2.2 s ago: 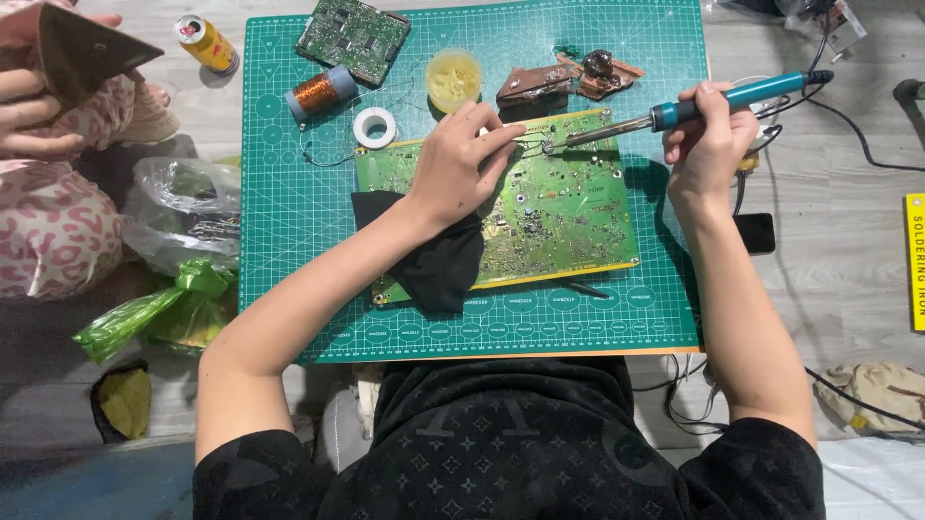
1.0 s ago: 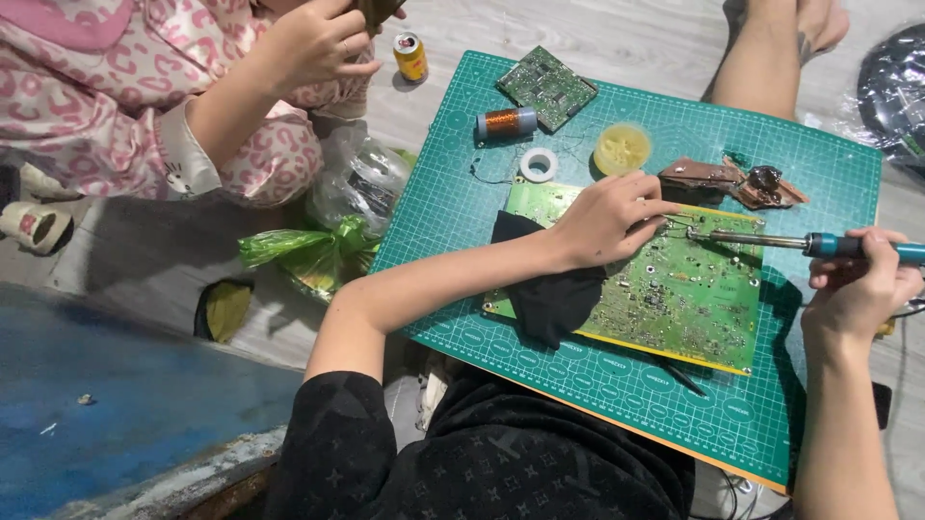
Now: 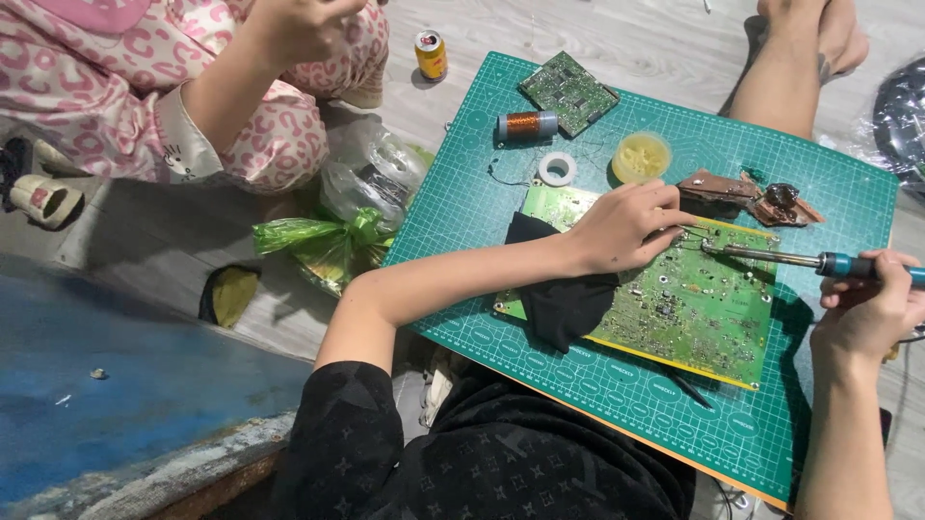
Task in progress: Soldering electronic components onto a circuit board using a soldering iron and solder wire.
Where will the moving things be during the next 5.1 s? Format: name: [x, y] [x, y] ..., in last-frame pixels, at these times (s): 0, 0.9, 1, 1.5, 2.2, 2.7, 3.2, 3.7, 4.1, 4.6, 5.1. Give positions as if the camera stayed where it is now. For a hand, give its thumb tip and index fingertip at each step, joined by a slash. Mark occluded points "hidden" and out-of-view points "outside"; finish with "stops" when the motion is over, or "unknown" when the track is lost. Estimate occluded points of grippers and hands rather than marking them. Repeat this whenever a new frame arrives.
teal soldering iron: [843, 266] [842, 265] [842, 264] [841, 264] [842, 265] [847, 264] [845, 264] [847, 263] [847, 263] [849, 267] [863, 269]
left hand: [675, 232]/[690, 223] [676, 231]/[689, 222] [676, 231]/[688, 221] [676, 228]/[687, 218] [678, 229]/[688, 218] [677, 229]/[686, 217] [676, 226]/[685, 216] [677, 226]/[687, 215] [675, 225]/[685, 215] [683, 214]/[700, 202] [686, 233]/[701, 222]
right hand: [887, 261]/[875, 261] [889, 259]/[877, 260] [889, 259]/[877, 259] [888, 259]/[876, 258] [890, 260]/[875, 259] [896, 262]/[881, 257] [894, 258]/[883, 258] [895, 258]/[884, 257] [895, 257]/[882, 236] [898, 258]/[889, 247] [906, 258]/[893, 248]

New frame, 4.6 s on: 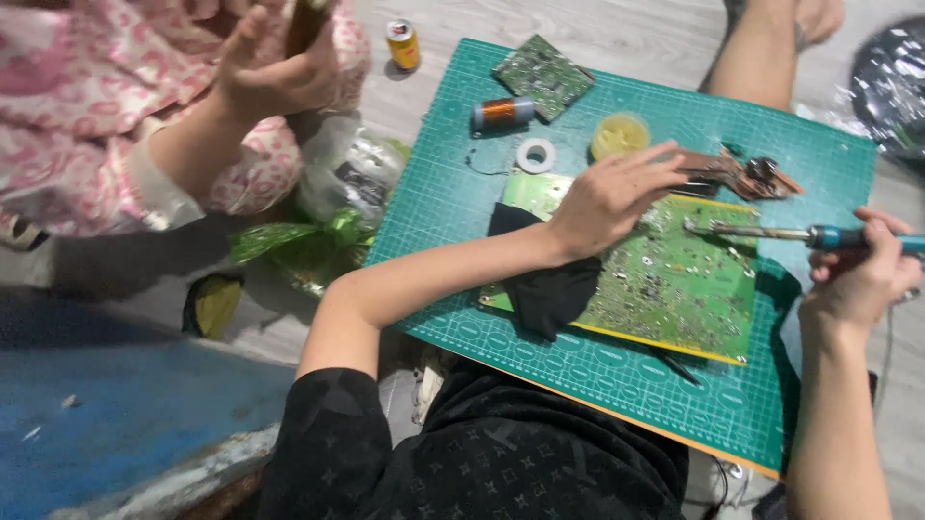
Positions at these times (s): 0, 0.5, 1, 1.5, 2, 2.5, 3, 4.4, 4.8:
teal soldering iron: [834, 238] [847, 240] [844, 233] [850, 238] [842, 237] [847, 239] [845, 238] [846, 240] [853, 240]
left hand: [668, 194]/[684, 180] [671, 213]/[686, 201] [665, 216]/[684, 203] [667, 217]/[685, 206] [666, 219]/[686, 206] [666, 218]/[685, 205] [666, 219]/[686, 206] [667, 218]/[683, 206] [666, 211]/[679, 200]

